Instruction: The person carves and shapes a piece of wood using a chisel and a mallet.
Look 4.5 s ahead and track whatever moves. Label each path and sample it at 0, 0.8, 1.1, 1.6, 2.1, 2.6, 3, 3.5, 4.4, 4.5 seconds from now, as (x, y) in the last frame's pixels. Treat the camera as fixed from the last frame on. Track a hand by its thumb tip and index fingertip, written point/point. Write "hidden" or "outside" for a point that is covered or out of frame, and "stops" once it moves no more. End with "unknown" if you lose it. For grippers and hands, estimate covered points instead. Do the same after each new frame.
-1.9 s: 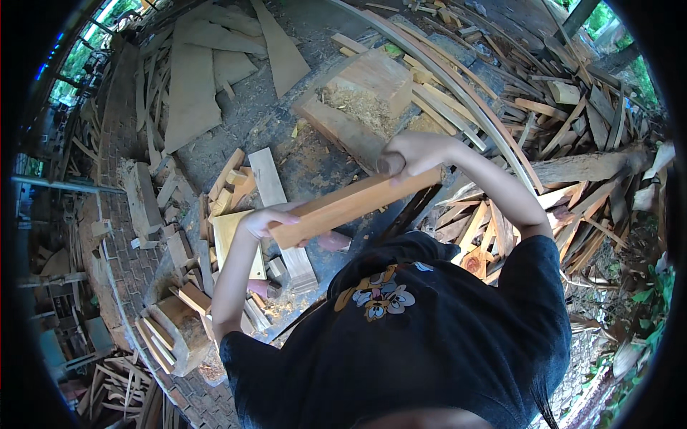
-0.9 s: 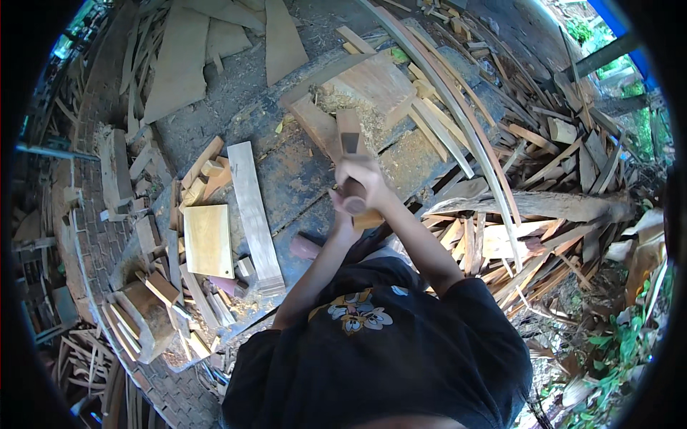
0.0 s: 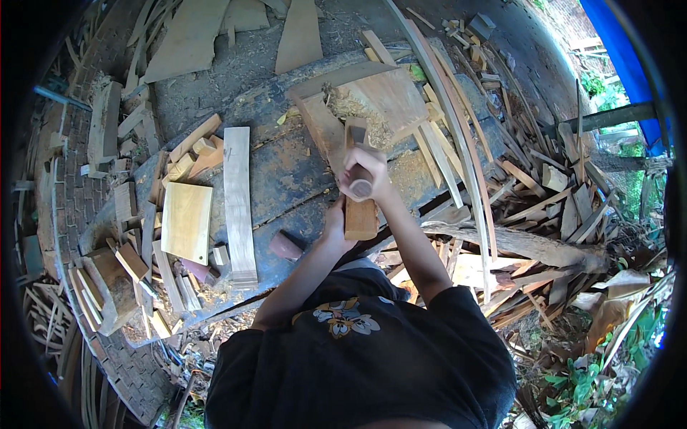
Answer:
orange-brown wooden board: (360, 206) (353, 181) (353, 181) (353, 175) (353, 173) (349, 174) (349, 176) (350, 169) stops
wood-handled chisel: (359, 166) (361, 162) (375, 196) (377, 244) (364, 262) (372, 279) (384, 226) (363, 237) (358, 225) (359, 219)
left hand: (340, 189)/(362, 193) (336, 191)/(361, 192) (338, 195)/(360, 193) (334, 192)/(358, 188) (337, 190)/(361, 190) (328, 189)/(353, 186) (329, 188)/(353, 181) (333, 192)/(358, 192) (327, 194)/(355, 195) (330, 191)/(358, 191)
right hand: (342, 182)/(355, 179) (348, 177)/(357, 174) (363, 220)/(375, 218) (368, 288)/(380, 286) (349, 306)/(361, 302) (366, 331)/(378, 327) (374, 256)/(386, 251) (347, 279)/(362, 273) (339, 276)/(353, 262) (343, 261)/(357, 250)

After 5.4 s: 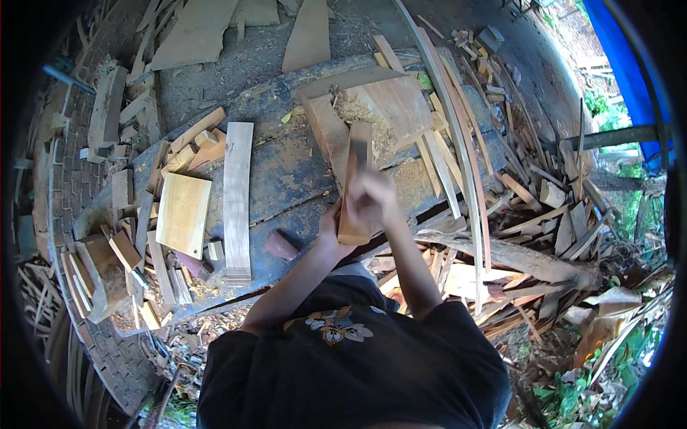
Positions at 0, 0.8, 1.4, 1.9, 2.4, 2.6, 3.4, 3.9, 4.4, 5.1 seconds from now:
wood-handled chisel: (363, 176) (398, 273) (392, 336) (388, 333) (382, 322) (379, 319) (372, 286) (370, 280) (369, 276) (362, 251)
left hand: (338, 198)/(359, 195) (334, 192)/(360, 192) (338, 186)/(366, 192) (338, 189)/(366, 197) (347, 194)/(375, 203) (347, 194)/(373, 200) (333, 197)/(360, 200) (332, 198)/(357, 201) (338, 197)/(357, 197) (337, 203)/(356, 205)
right hand: (350, 199)/(359, 196) (377, 322)/(392, 315) (382, 390)/(394, 383) (370, 399)/(382, 385) (361, 393)/(371, 379) (360, 395)/(371, 383) (351, 338)/(362, 334) (353, 340)/(364, 334) (352, 327)/(362, 322) (340, 297)/(354, 292)

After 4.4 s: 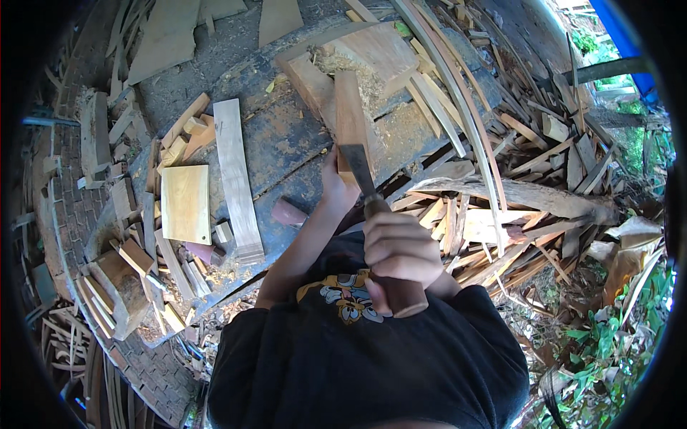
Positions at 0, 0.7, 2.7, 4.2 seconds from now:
wood-handled chisel: (375, 204) (362, 180) (364, 185) (352, 118)
right hand: (366, 266)/(376, 258) (349, 237)/(362, 228) (361, 242)/(368, 239) (344, 156)/(354, 145)

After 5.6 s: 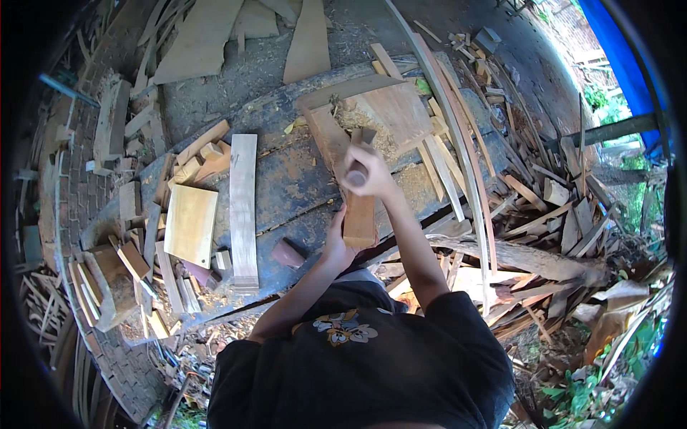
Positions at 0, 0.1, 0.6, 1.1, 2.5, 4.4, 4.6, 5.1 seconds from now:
orange-brown wooden board: (360, 204) (359, 211) (354, 190) (316, 138) (362, 185) (372, 177) stops
wood-handled chisel: (360, 166) (367, 174) (451, 278) (410, 314) (410, 309) (373, 284) (377, 305) (368, 284)
left hand: (341, 205)/(366, 209) (338, 205)/(364, 208) (336, 204)/(362, 217) (282, 208)/(331, 203) (353, 193)/(370, 205) stops
right hand: (347, 174)/(356, 169) (353, 182)/(363, 179) (457, 290)/(465, 293) (393, 332)/(408, 327) (387, 347)/(404, 341) (348, 342)/(360, 336) (357, 352)/(367, 350) (339, 339)/(351, 333)

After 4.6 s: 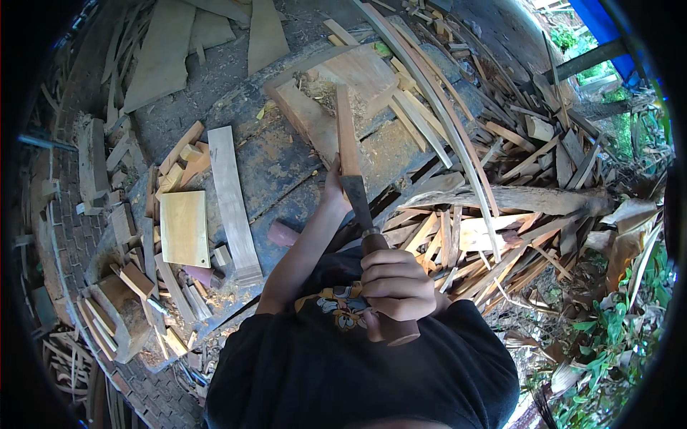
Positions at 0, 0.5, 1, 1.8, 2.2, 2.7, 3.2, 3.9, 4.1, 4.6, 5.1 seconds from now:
orange-brown wooden board: (347, 137) (347, 135) (344, 135) (346, 134) (348, 134) (340, 134) (340, 133) (340, 121) (343, 118) (338, 115) (335, 139)
wood-handled chisel: (372, 238) (359, 219) (368, 232) (360, 207) (361, 215) (357, 211) (359, 193) (351, 161) (357, 156) (344, 132) (401, 147)
left hand: (333, 154)/(354, 164) (334, 151)/(353, 164) (332, 152)/(353, 163) (334, 152)/(350, 160) (328, 152)/(351, 163) (330, 150)/(348, 160) (335, 153)/(347, 154) (330, 164)/(341, 166) (329, 160)/(342, 160) (324, 159)/(346, 165) (316, 153)/(344, 156)
right hand: (363, 297)/(374, 293) (341, 287)/(352, 278) (363, 295)/(370, 293) (351, 265)/(357, 260) (351, 280)/(357, 273) (351, 271)/(358, 268) (356, 256)/(361, 249) (337, 218)/(348, 201) (344, 207)/(355, 196) (328, 157)/(339, 148) (380, 149)/(389, 149)

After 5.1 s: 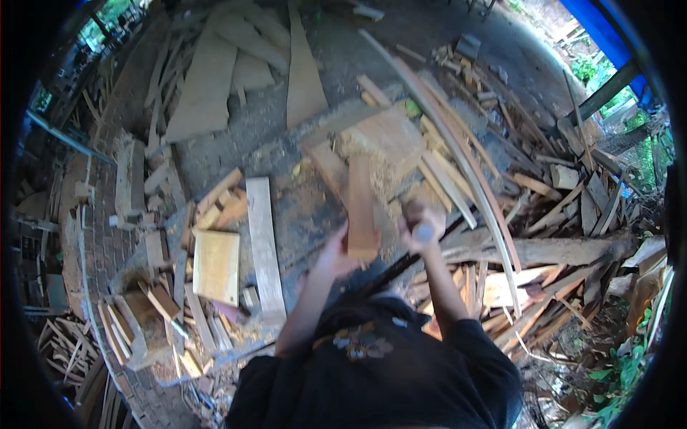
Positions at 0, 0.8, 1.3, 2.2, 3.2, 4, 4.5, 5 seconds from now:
wood-handled chisel: (419, 221) (380, 277) (376, 259) (398, 300) (377, 263) (370, 246) (368, 233) (377, 246)
left hand: (344, 219)/(369, 223) (350, 214)/(375, 216) (357, 223)/(381, 223) (362, 222)/(387, 218) (356, 226)/(372, 223) (362, 227)/(373, 225) (358, 228)/(377, 224) (357, 228)/(375, 223)
right hand: (400, 222)/(407, 223) (362, 353)/(377, 327) (361, 306)/(371, 297) (393, 366)/(406, 348) (365, 299)/(373, 292) (357, 284)/(364, 277) (352, 273)/(362, 263) (371, 278)/(376, 274)

